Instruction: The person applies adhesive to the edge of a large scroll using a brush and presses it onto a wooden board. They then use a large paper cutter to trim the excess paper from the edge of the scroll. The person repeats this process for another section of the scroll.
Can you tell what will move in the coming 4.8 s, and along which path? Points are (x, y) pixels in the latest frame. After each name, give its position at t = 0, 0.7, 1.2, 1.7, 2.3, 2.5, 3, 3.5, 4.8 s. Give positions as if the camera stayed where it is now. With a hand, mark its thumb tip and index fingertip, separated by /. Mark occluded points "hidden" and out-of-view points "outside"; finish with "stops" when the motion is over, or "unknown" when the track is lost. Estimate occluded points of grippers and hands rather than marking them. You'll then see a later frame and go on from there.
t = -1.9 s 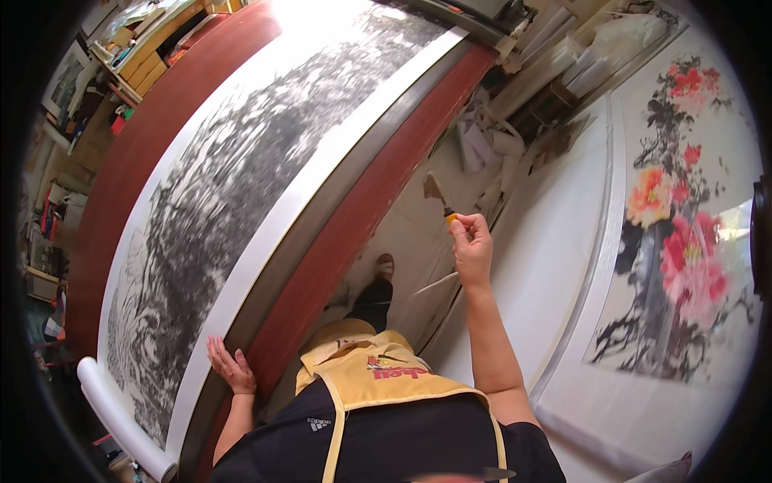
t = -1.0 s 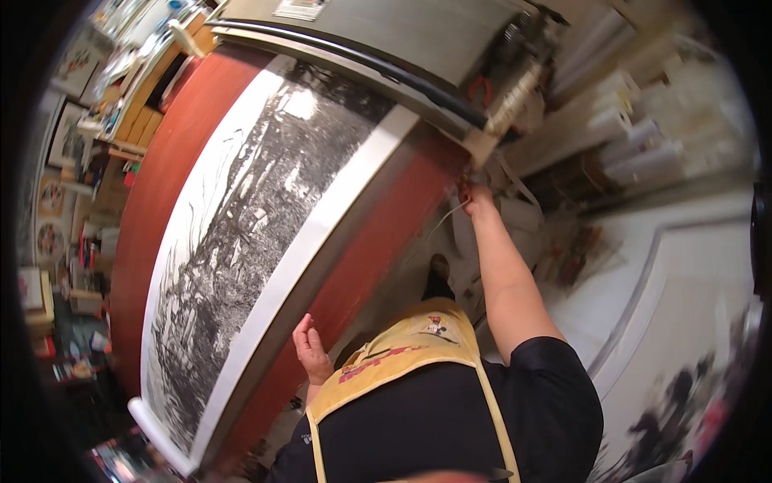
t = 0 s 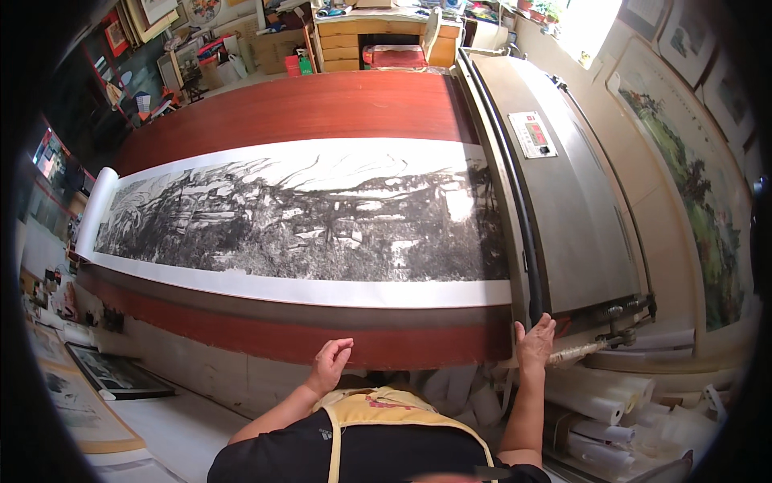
grey heat press lid with black bar handle: (557, 193) (555, 193) (565, 199) (582, 223) (632, 256) (632, 256) (632, 256) (632, 256) (493, 200)
long ink landscape scroll: (296, 223) (296, 223) (296, 223) (296, 223) (398, 257) (410, 258) (391, 253) (323, 246) (232, 230)
left hand: (346, 350)/(349, 343) (354, 316)/(360, 320) (321, 313)/(325, 321) (324, 295)/(312, 285) (303, 264)/(305, 238) (304, 268)/(304, 240) (305, 274)/(307, 241) (313, 277)/(322, 240) (325, 278)/(329, 241)
right hand: (522, 322)/(546, 315) (648, 274)/(663, 290) (693, 264)/(704, 269) (669, 290)/(669, 294) (553, 314)/(551, 313) (552, 301)/(550, 302) (548, 300)/(548, 302) (527, 374)/(530, 373) (647, 241)/(672, 242)

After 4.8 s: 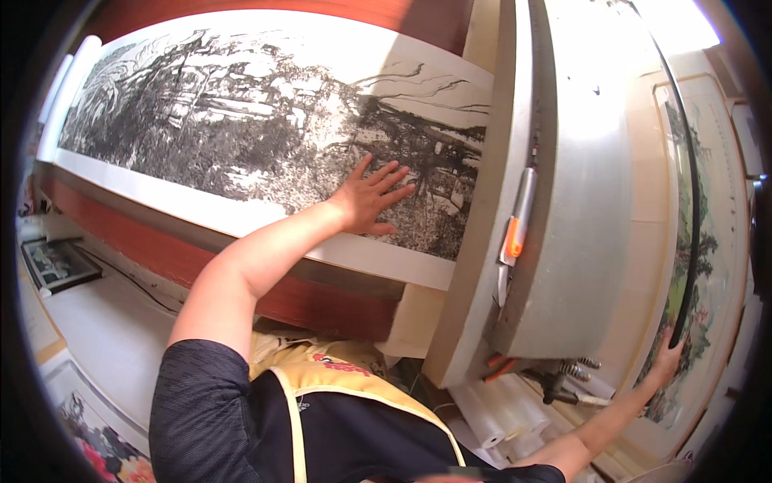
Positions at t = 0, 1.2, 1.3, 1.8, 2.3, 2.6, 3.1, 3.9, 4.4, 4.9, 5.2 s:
grey heat press lid with black bar handle: (564, 193) (536, 122) (548, 135) stops
left hand: (394, 230)/(413, 185) (216, 244)/(204, 213) (217, 241)/(205, 212) (213, 240)/(203, 212) stops
right hand: (669, 330)/(678, 339) (439, 248)/(483, 228) (440, 248)/(485, 228) (440, 253)/(484, 232) (430, 255)/(476, 232) (434, 256)/(478, 231) (443, 256)/(480, 229) stops

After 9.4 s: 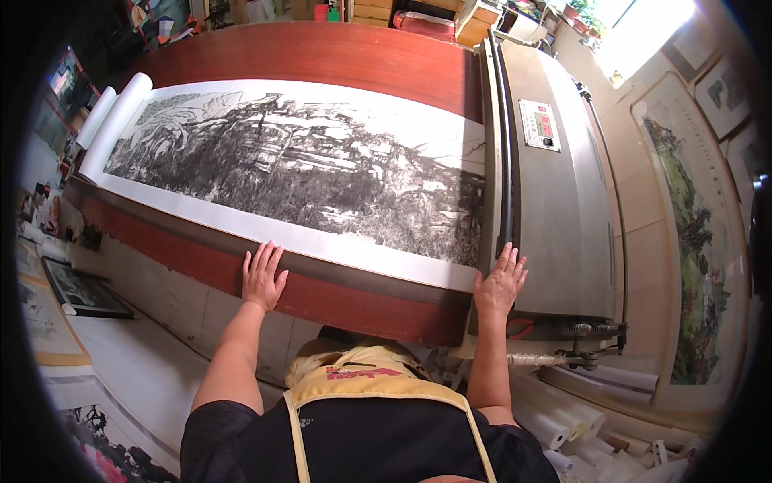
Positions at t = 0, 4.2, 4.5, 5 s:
grey heat press lid with black bar handle: (552, 181) (552, 181) (552, 181) (547, 237)

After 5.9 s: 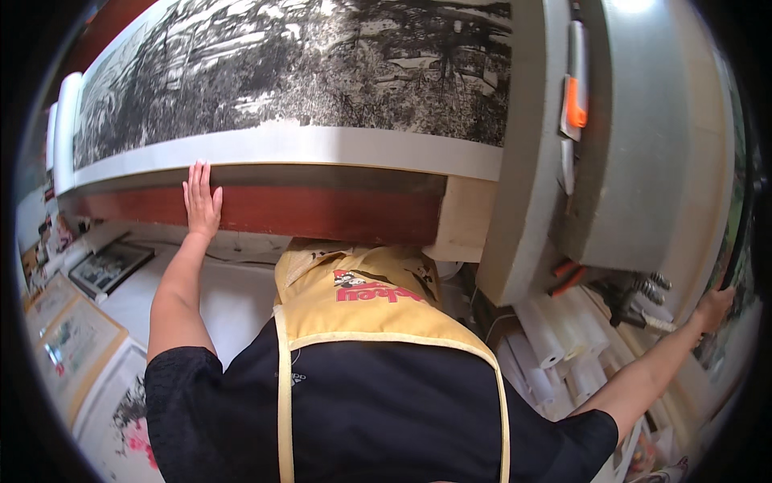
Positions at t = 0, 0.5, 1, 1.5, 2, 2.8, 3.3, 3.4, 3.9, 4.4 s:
grey heat press lid with black bar handle: (603, 139) (625, 98) (647, 171) (647, 171) (647, 171) (647, 171) (518, 27) (488, 16) outside outside
long ink landscape scroll: (277, 75) (277, 75) (339, 76) (328, 69) (289, 76) (189, 81) (182, 81) stops
left hand: (217, 190)/(205, 166) (229, 184)/(209, 162) (194, 111)/(190, 83) (196, 115)/(194, 83) (203, 121)/(200, 81) (213, 118)/(210, 78) unknown
right hand: (721, 273)/(728, 284) (692, 258)/(691, 257) (541, 246)/(545, 240) (531, 191)/(528, 193) (514, 206)/(514, 207) (616, 228)/(631, 230) (634, 247)/(654, 247) (666, 248)/(687, 260) unknown

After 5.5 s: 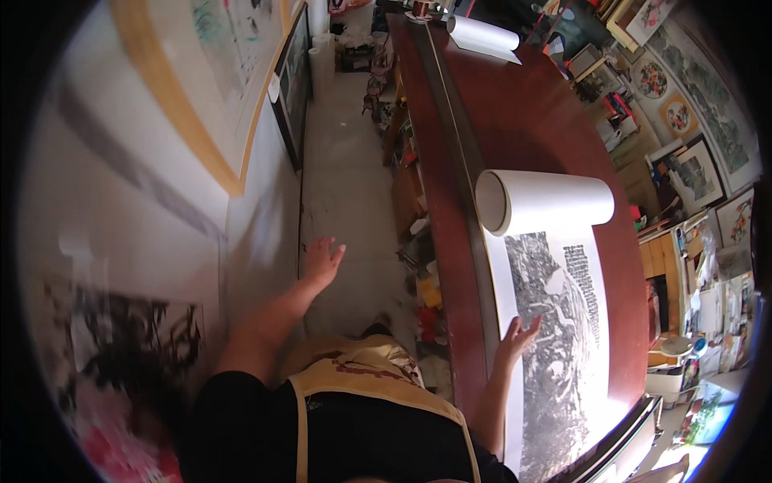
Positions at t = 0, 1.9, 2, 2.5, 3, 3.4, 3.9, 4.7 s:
long ink landscape scroll: (552, 308) (492, 81) (489, 79) (484, 238) stops
thin tan edging strip: (456, 127) (412, 49) (412, 53) (430, 65) (454, 103) stops
left hand: (343, 248)/(332, 240) (414, 57)/(418, 64) (410, 64)/(414, 69) (422, 67)/(425, 77) (447, 117)/(438, 111) (490, 171)/(493, 170) (464, 220)/(464, 220) (485, 165)/(490, 161)
right hand: (518, 317)/(543, 313) (457, 58)/(469, 55) (452, 50)/(464, 47) (451, 102)/(457, 101) (416, 305)/(427, 305) (399, 327)/(409, 329) (394, 342)/(403, 345) (342, 428)/(343, 429)

